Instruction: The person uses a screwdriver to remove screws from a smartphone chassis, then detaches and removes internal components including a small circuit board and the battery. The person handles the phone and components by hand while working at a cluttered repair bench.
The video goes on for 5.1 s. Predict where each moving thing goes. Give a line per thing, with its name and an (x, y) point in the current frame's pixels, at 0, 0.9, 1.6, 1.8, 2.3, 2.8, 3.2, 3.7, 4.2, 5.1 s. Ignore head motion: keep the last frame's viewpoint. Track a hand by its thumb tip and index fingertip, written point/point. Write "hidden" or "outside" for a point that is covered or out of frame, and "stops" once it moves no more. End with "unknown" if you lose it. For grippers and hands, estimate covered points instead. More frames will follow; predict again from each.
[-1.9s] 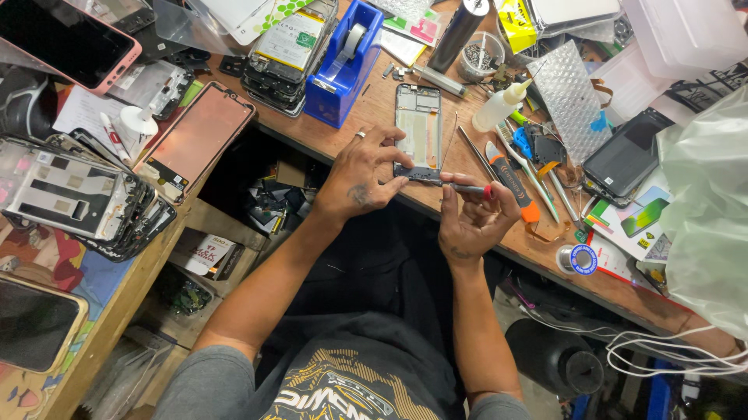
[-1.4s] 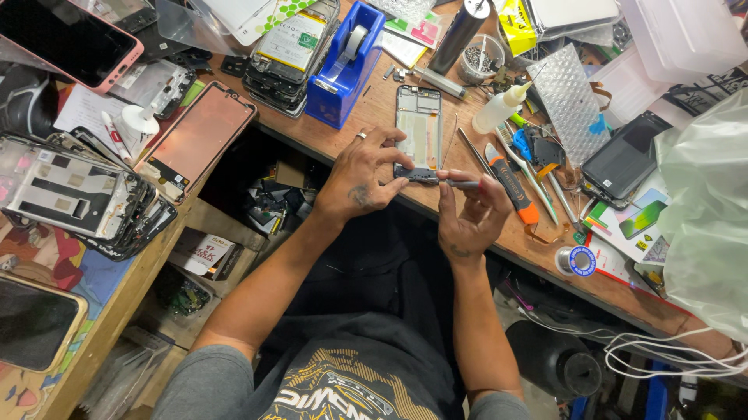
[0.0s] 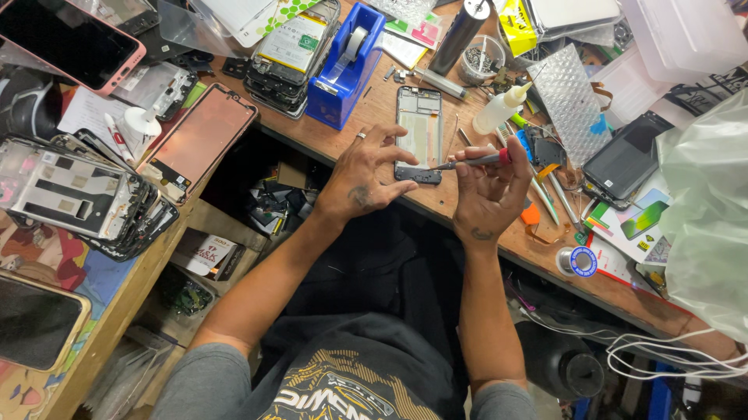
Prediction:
red-capped precision screwdriver: (477, 161) (507, 179) (506, 176) (500, 173) (478, 167) (451, 164) (460, 160) (464, 156) stops
left hand: (413, 191)/(412, 165) (497, 47)/(491, 53) (470, 79)/(478, 77) (427, 148)/(447, 140) (411, 175)/(431, 160) (417, 178)/(425, 165) (427, 185)/(427, 167) (430, 183)/(428, 168) (430, 184)/(428, 169) (428, 191)/(432, 166)
right hand: (459, 164)/(511, 137) (490, 180)/(542, 159) (491, 178)/(546, 160) (481, 175)/(534, 157) (458, 174)/(502, 149) (433, 167)/(460, 140) (438, 162)/(468, 135) (448, 166)/(481, 135) (441, 181)/(483, 148) (454, 170)/(499, 136)

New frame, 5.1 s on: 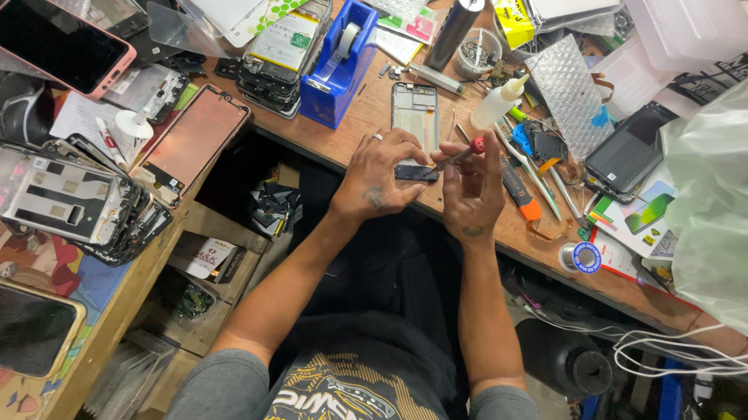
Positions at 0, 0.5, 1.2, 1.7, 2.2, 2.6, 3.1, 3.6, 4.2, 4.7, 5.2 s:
red-capped precision screwdriver: (459, 155) (474, 157) (497, 154) (502, 154) (502, 154) (455, 155) (427, 148) (412, 152) (412, 145) (411, 152) (419, 142)
left hand: (420, 190)/(423, 165) (425, 190)/(421, 170) (442, 117)/(436, 118) (489, 49)/(481, 60) (458, 88)/(464, 88) (384, 166)/(406, 152) (384, 162)/(402, 156) (384, 164)/(402, 157) (387, 164)/(399, 161) (388, 163)/(404, 152) (401, 184)/(399, 158)
right hand: (446, 169)/(489, 133) (452, 164)/(517, 133) (470, 158)/(543, 134) (477, 160)/(544, 135) (475, 163)/(545, 137) (432, 167)/(484, 135) (412, 160)/(451, 124) (403, 158)/(418, 129) (418, 151)/(421, 119) (399, 162)/(420, 130) (405, 151)/(430, 115)

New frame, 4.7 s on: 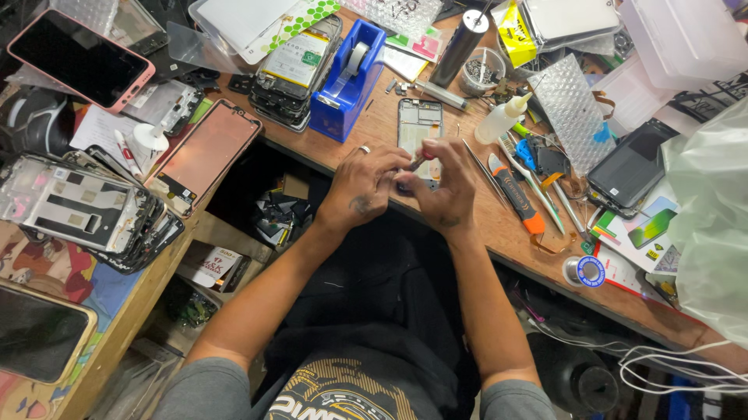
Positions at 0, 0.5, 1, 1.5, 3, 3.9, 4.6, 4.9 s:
red-capped precision screwdriver: (415, 165) (424, 155) (419, 161) (433, 152) (497, 182) (455, 166) (440, 162) (412, 173)
left hand: (393, 175)/(409, 164) (405, 196)/(403, 170) (406, 195)/(401, 166) (403, 195)/(402, 166) (492, 74)/(488, 81) (419, 158)/(421, 149) stops
right hand: (403, 174)/(425, 144) (409, 164)/(435, 129) (410, 174)/(435, 139) (418, 162)/(453, 125) (479, 187)/(536, 164) (434, 174)/(481, 144) (421, 174)/(458, 140) (399, 181)/(416, 156)

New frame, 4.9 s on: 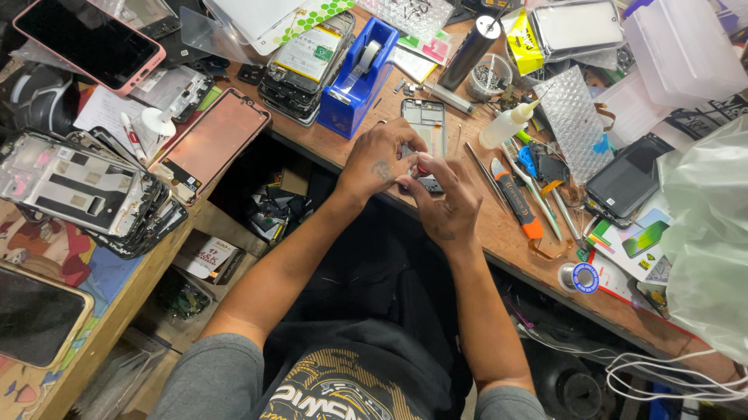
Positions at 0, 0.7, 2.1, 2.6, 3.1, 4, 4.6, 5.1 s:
red-capped precision screwdriver: (417, 170) (418, 174) (432, 166) (429, 172) (433, 172) (435, 171) (433, 173) (447, 160)
left hand: (423, 161)/(422, 150) (421, 162)/(420, 151) (407, 141)/(407, 131) stops
right hand: (404, 178)/(423, 153) (407, 191)/(428, 158) (422, 176)/(443, 147) (412, 182)/(442, 155) (416, 178)/(441, 152) (427, 179)/(446, 153) (415, 182)/(445, 156) (429, 172)/(470, 140)

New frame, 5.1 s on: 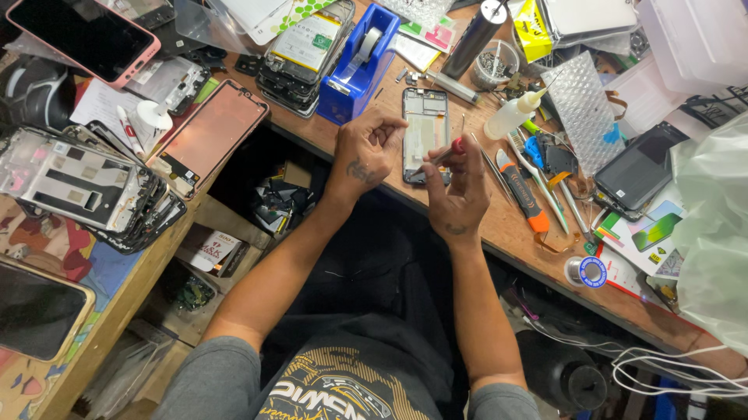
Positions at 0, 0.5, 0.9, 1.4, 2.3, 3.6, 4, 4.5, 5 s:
red-capped precision screwdriver: (445, 154) (470, 153) (512, 170) (535, 179) (482, 156) (468, 159) stops
left hand: (401, 134)/(404, 125) (416, 179)/(413, 161) (427, 145)/(425, 140) (505, 61)/(500, 69) (425, 134)/(426, 125) (429, 140)/(427, 131) stops
right hand: (427, 166)/(468, 133) (459, 158)/(516, 133) (482, 173)/(545, 156) (487, 188)/(525, 171) (460, 175)/(467, 154) (431, 196)/(440, 171) (426, 204)/(442, 183) (437, 190)/(441, 157) (434, 190)/(439, 165)

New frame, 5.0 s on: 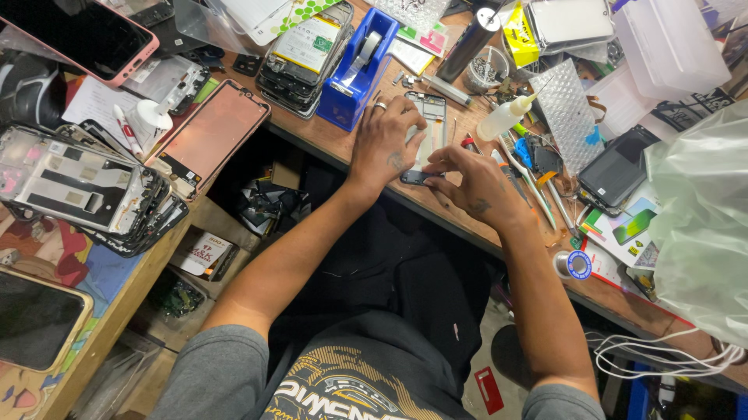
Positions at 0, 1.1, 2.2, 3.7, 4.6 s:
right hand: (429, 185)/(433, 160) (421, 190)/(425, 181) (429, 189)/(426, 169) (421, 202)/(415, 189) (411, 201)/(410, 194)

